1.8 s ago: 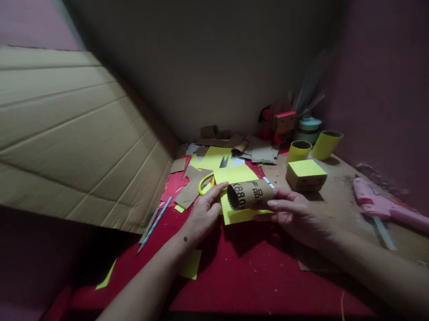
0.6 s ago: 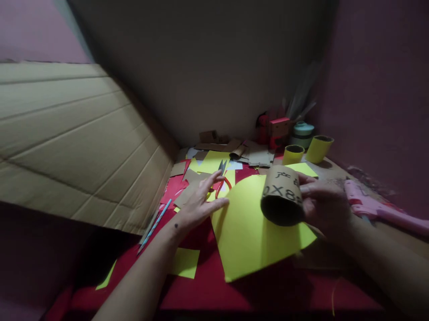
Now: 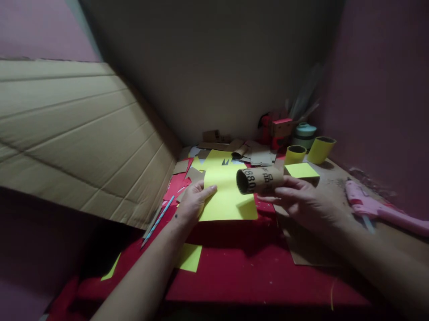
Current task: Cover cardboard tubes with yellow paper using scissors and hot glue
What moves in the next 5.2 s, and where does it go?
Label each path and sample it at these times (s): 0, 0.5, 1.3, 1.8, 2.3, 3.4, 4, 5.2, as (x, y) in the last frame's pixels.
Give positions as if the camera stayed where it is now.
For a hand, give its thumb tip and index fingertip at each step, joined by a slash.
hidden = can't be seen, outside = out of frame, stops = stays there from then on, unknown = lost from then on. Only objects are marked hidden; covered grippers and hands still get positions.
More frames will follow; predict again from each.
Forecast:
brown printed cardboard tube: (259, 180) (248, 190) (243, 193) (246, 200) (245, 205) (245, 206) (237, 203) (256, 198)
yellow paper sheet: (227, 194) (227, 192) (233, 192) (233, 190) (235, 190) (237, 187) (237, 185) (241, 195)
left hand: (222, 187)/(223, 183) (214, 182)/(212, 178) (234, 206)/(235, 210) (236, 214)/(237, 220) (232, 218)/(241, 220) (233, 210)/(237, 204) (229, 213)/(233, 205) (231, 223)/(227, 195)
right hand: (276, 190)/(271, 178) (259, 201)/(260, 194) (263, 206)/(262, 182) (268, 208)/(261, 191) (259, 207)/(252, 198) (256, 206)/(255, 193) (253, 207)/(248, 202) (261, 201)/(250, 194)

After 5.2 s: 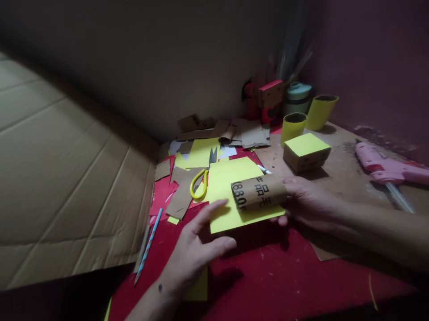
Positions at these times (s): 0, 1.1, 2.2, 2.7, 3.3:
brown printed cardboard tube: (259, 193) (242, 203) (238, 196) (243, 199) (243, 201)
yellow paper sheet: (240, 193) (233, 190) (229, 183) (226, 182) (226, 184)
left hand: (235, 236)/(222, 198) (227, 224)/(221, 205) (223, 220)/(220, 206) (227, 228)/(223, 214) (229, 232)/(229, 215)
right hand: (266, 196)/(250, 188) (268, 201)/(276, 191) (275, 210)/(255, 197) (265, 214)/(267, 209) (264, 215)/(253, 216)

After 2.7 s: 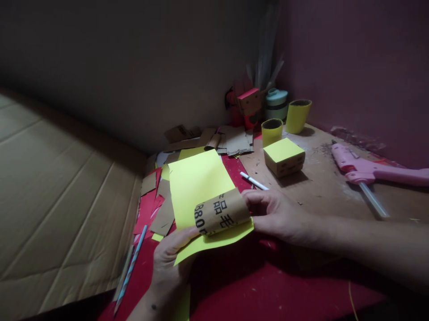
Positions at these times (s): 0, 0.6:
right hand: (243, 228)/(242, 223) (242, 229)/(228, 232)

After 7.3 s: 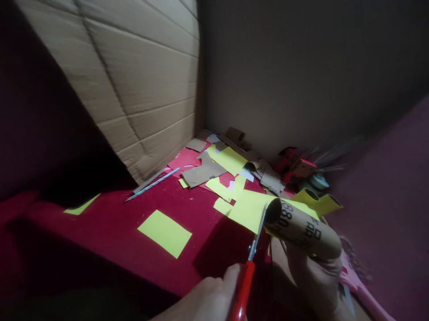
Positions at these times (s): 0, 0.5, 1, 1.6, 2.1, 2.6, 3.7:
brown printed cardboard tube: hidden (299, 224) (302, 202) (291, 205) (282, 205) (278, 209) (274, 208)
yellow paper sheet: hidden (257, 207) (268, 193) (265, 193) (281, 189) stops

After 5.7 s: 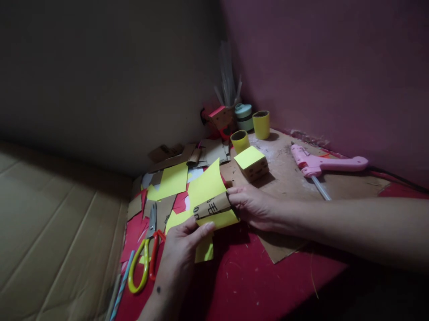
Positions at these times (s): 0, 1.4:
brown printed cardboard tube: (214, 209) (223, 217)
left hand: (217, 222)/(216, 218) (223, 238)/(226, 228)
right hand: (223, 209)/(220, 203) (215, 219)/(203, 212)

